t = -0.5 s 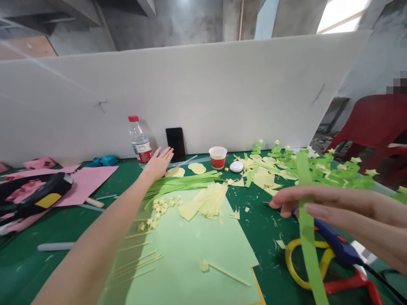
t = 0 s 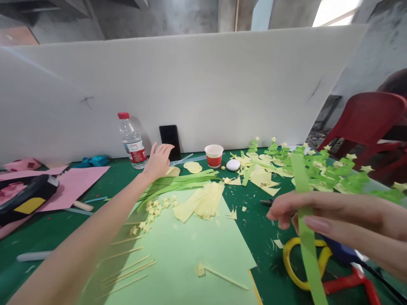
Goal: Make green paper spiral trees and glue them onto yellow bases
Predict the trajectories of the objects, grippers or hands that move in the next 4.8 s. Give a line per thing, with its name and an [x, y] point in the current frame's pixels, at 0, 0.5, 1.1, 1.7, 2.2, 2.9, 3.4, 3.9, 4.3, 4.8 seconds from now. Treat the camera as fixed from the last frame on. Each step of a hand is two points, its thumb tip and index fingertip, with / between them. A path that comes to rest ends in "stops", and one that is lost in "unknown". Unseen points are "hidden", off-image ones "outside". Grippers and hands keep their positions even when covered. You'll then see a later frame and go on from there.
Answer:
green paper strip: [307, 236] outside [241, 253] outside [247, 264] outside outside outside hidden outside
left hand: [181, 158]/[181, 149] [234, 241]/[263, 256] [229, 232]/[226, 258] [231, 240]/[242, 253] [233, 250]/[248, 266] [247, 284]/[253, 300] [248, 289]/outside [256, 304]/outside [254, 293]/outside [249, 289]/outside
right hand: [290, 208]/[270, 212] [294, 276]/outside [234, 262]/[229, 251] [241, 265]/outside [242, 272]/outside outside outside outside outside outside

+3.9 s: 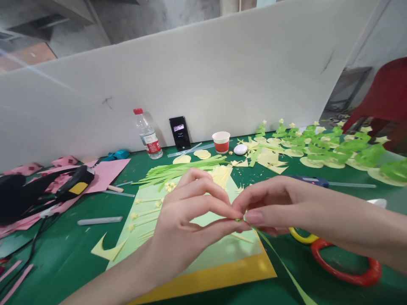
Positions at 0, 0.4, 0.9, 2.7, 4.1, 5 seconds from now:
green paper strip: [270, 246] [277, 269] [284, 254] [293, 248] [285, 265] [296, 258]
left hand: [249, 223]/[241, 227] [249, 221]/[233, 236] [246, 220]/[252, 236] [234, 204]/[251, 214] [239, 213]/[237, 228] [238, 212]/[246, 226]
right hand: [234, 232]/[234, 236] [229, 237]/[233, 243] [236, 234]/[236, 237] [246, 208]/[258, 232] [236, 237]/[233, 234] [237, 234]/[231, 232]

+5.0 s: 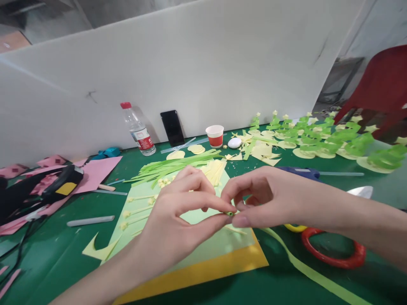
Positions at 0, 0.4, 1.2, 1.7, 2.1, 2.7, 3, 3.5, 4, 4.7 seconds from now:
green paper strip: [285, 250] [278, 256] [285, 254] [282, 250] [281, 241] [275, 248] [275, 245] [265, 252] [271, 245] [265, 242]
left hand: [228, 207]/[235, 221] [230, 212]/[223, 224] [232, 210]/[234, 223] [227, 214]/[223, 227] [232, 215]/[236, 221] [223, 217]/[222, 226] [234, 218]/[227, 225] [236, 223]/[217, 230] [232, 211]/[239, 219] [229, 207]/[230, 219]
right hand: [226, 229]/[221, 227] [217, 226]/[223, 231] [224, 226]/[224, 228] [223, 233]/[220, 231] [222, 221]/[227, 227] [224, 228]/[222, 231] [220, 226]/[229, 231] [215, 226]/[228, 232] [220, 216]/[227, 228] [216, 215]/[219, 223]

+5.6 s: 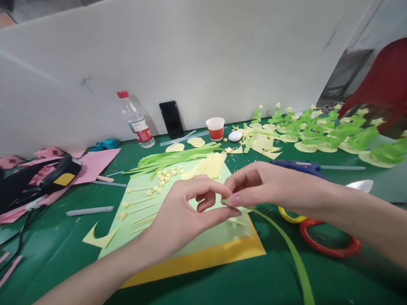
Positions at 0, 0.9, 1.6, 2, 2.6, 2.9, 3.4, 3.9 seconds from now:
green paper strip: [277, 227] [265, 230] [262, 234] [277, 236] [222, 216] [269, 242] [216, 219] [257, 231]
left hand: [238, 208]/[234, 212] [241, 218]/[237, 221] [241, 220]/[205, 227] [238, 225]/[248, 239] [240, 221]/[220, 222] [238, 223]/[241, 237] [242, 216]/[210, 227] [233, 218]/[242, 229]
right hand: [219, 209]/[229, 218] [223, 217]/[232, 223] [219, 241]/[225, 232] [233, 234]/[239, 234] [220, 227]/[229, 230] [226, 225]/[233, 230] [216, 239]/[225, 232] [234, 234]/[232, 228]

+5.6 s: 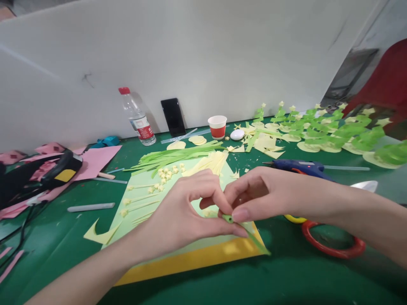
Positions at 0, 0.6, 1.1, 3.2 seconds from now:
green paper strip: [230, 220] [235, 215] [229, 214] [217, 210]
left hand: [244, 231]/[226, 229] [241, 218]/[241, 226] [244, 224]/[231, 225] [243, 216]/[207, 211]

